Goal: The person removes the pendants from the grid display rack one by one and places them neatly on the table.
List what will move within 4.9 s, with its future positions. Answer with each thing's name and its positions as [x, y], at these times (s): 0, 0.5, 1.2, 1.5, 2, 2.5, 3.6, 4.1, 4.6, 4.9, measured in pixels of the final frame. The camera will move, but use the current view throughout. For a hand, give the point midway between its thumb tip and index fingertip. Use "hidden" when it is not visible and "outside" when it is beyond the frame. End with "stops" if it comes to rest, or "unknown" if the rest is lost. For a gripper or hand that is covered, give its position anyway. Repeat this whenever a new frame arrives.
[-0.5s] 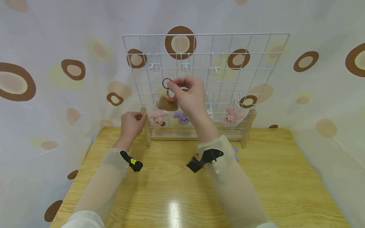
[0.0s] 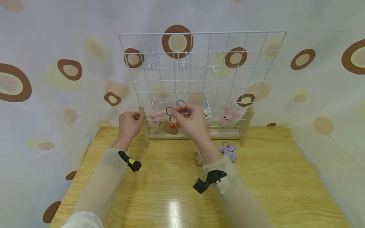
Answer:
brown plush capybara keychain: [170, 127] [173, 140] [179, 152] [179, 158] [180, 162] [182, 161] [181, 157] stops
right hand: [177, 112] [179, 126] [183, 140] [184, 144] [185, 148] [187, 148] [189, 143] [186, 141] [184, 140] [183, 140]

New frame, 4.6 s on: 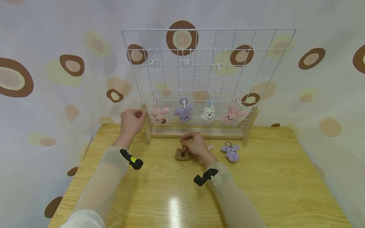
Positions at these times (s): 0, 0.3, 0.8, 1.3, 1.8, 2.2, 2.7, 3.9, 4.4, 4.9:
right hand: [186, 139] [185, 139] [190, 136] [202, 130] [216, 123] [226, 117] [235, 111] [240, 102] [242, 102] [244, 103]

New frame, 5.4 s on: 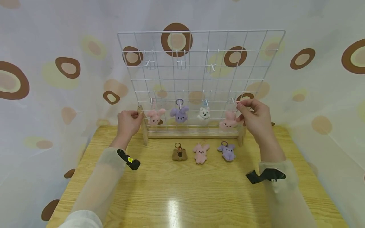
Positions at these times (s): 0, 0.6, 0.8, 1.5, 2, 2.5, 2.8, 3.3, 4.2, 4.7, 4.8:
pink plush bunny keychain: [229, 120] [218, 131] [214, 130] [205, 134] [197, 138] [185, 146] [178, 149] [167, 153] [156, 161] stops
right hand: [240, 105] [226, 114] [222, 115] [209, 121] [200, 125] [188, 131] [180, 135] [167, 142] [157, 150] [160, 146] [160, 145]

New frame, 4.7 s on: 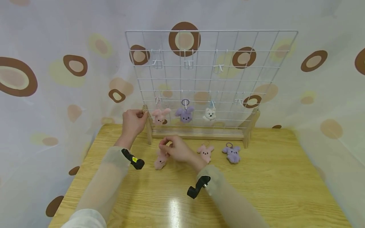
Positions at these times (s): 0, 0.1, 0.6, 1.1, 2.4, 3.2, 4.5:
right hand: [165, 146] [165, 145] [163, 141] [162, 138] [168, 138] [202, 118] [213, 106]

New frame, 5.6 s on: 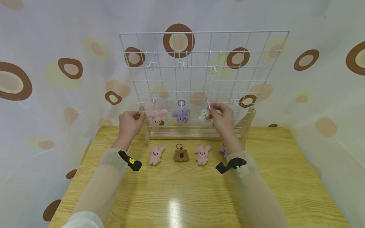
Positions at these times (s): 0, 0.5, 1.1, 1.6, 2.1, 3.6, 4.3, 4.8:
white plush bear keychain: [205, 116] [206, 119] [206, 120] [213, 127] [218, 134] [231, 157] [236, 167] [238, 176]
right hand: [212, 107] [213, 109] [214, 109] [217, 112] [223, 119] [237, 144] [241, 155] [242, 164]

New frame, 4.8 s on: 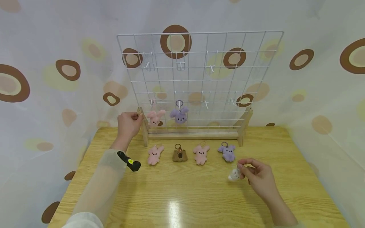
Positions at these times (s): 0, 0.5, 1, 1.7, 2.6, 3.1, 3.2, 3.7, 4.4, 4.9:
white plush bear keychain: [236, 175] [236, 183] [233, 180] [232, 177] [230, 175] [230, 175] [230, 175] hidden hidden hidden
right hand: [240, 162] [241, 170] [237, 166] [234, 161] [220, 143] [208, 133] [205, 131] [193, 124] [186, 114] [186, 108]

